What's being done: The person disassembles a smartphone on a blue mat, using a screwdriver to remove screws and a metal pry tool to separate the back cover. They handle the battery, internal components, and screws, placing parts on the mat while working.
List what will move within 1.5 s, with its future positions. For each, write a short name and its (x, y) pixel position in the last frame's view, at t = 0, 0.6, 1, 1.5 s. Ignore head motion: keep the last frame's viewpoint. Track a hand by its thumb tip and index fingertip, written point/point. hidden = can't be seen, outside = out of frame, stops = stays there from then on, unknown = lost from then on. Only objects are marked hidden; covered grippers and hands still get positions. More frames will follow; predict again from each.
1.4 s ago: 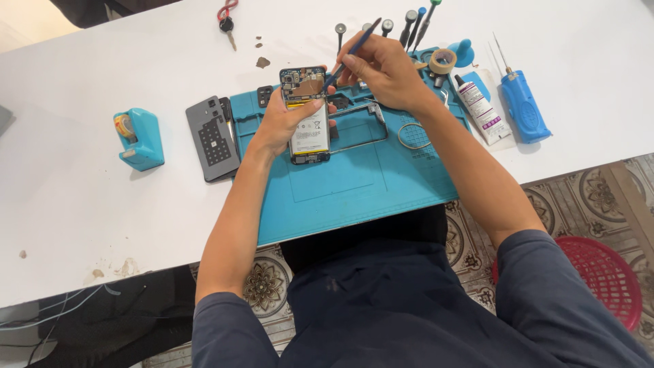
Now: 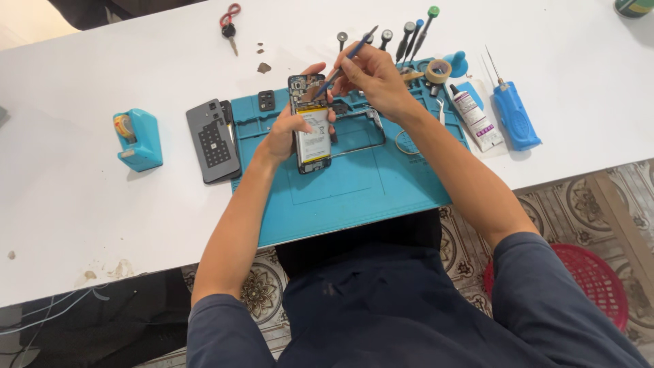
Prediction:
left hand: (303, 134)/(321, 64) (293, 98)/(327, 63) stops

